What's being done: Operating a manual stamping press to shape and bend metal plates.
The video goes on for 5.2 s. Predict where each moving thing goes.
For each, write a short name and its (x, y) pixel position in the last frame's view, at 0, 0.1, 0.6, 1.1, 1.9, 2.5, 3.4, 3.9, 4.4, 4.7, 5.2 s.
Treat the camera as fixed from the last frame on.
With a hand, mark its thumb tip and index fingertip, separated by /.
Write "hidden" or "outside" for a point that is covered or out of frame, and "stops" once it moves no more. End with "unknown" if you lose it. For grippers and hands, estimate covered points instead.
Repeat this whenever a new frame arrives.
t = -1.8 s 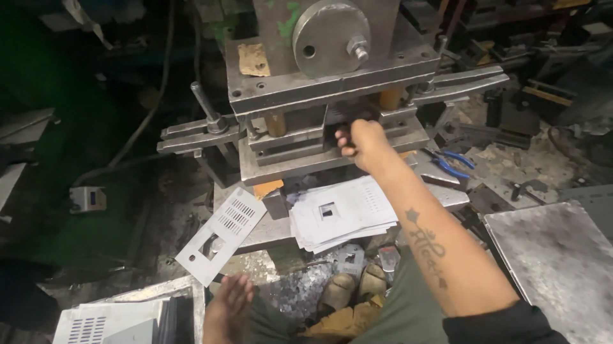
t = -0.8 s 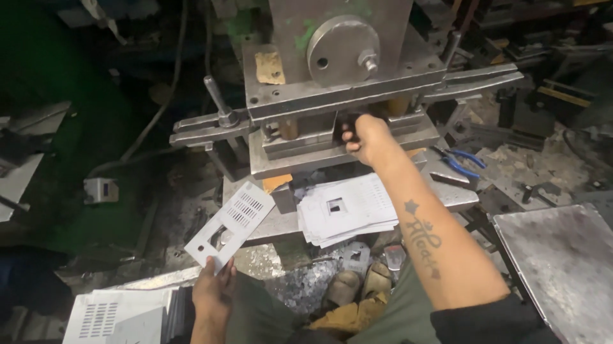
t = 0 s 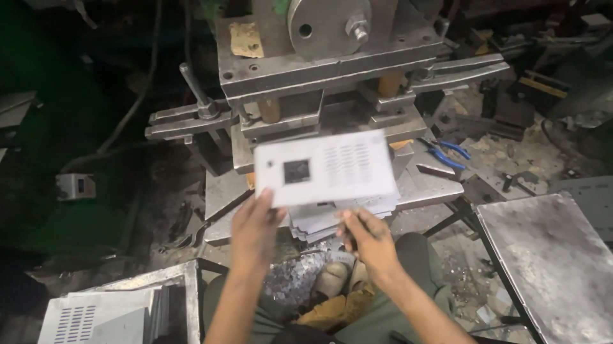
slotted metal plate with square cutout: (324, 169) (336, 150) (347, 105) (349, 107) (341, 108) (341, 198) hidden hidden hidden hidden hidden
slotted metal plate with square cutout: (343, 208) (344, 199) (336, 194) (336, 194) (336, 194) hidden hidden hidden hidden hidden hidden
stack of slotted metal plates: (340, 218) (340, 218) (340, 218) (340, 218) (340, 218) (340, 218) (357, 210) (361, 255) (353, 282) (368, 191) (353, 176)
left hand: (265, 194)/(272, 191) (283, 166)/(286, 166) (257, 224)/(269, 217) (221, 263)/(229, 253) (236, 260)/(245, 250) (255, 207)/(259, 197) (339, 188)/(322, 196) (335, 240)/(308, 256) (344, 299)/(326, 293) (361, 239)/(334, 201) (353, 216)/(325, 179)
right hand: (346, 213)/(336, 217) (346, 193)/(334, 196) (336, 118)/(327, 124) (352, 124)/(342, 117) (344, 114)/(335, 110) (363, 219)/(354, 224) (362, 219)/(352, 217) (369, 254)/(367, 264) (361, 304)/(363, 296) (372, 241)/(375, 211) (345, 215)/(353, 200)

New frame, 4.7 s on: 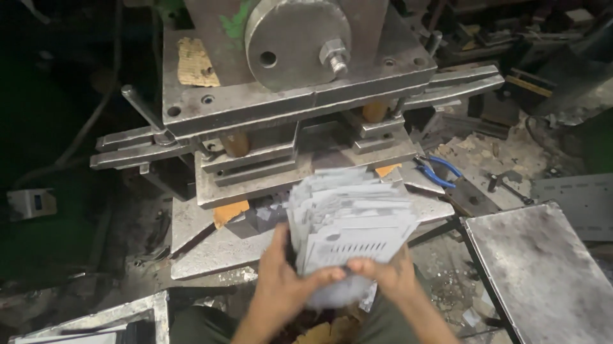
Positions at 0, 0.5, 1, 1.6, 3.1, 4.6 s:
stack of slotted metal plates: (347, 232) (330, 208) (330, 196) (325, 192) stops
left hand: (341, 279)/(312, 228) (333, 242)/(303, 199) (334, 228)/(299, 192) (340, 224)/(311, 199) (337, 209)/(306, 177) (334, 215)/(287, 182)
right hand: (355, 271)/(358, 234) (325, 239)/(333, 221) (328, 227)/(343, 193) (314, 223)/(334, 193) (336, 194)/(339, 166) (337, 214)/(338, 189)

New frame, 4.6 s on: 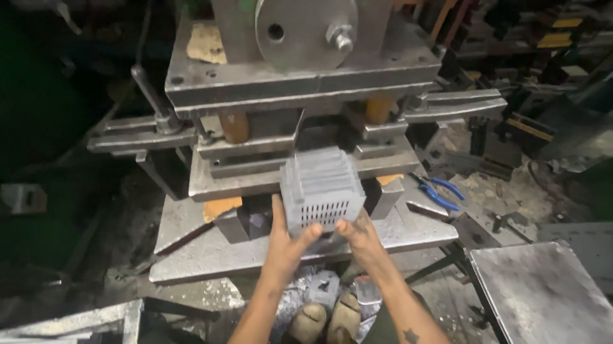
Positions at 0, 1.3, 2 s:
left hand: (329, 224)/(285, 190) (318, 244)/(280, 196) (321, 239)/(303, 190)
right hand: (333, 225)/(336, 202) (336, 240)/(339, 218) (343, 232)/(342, 196)

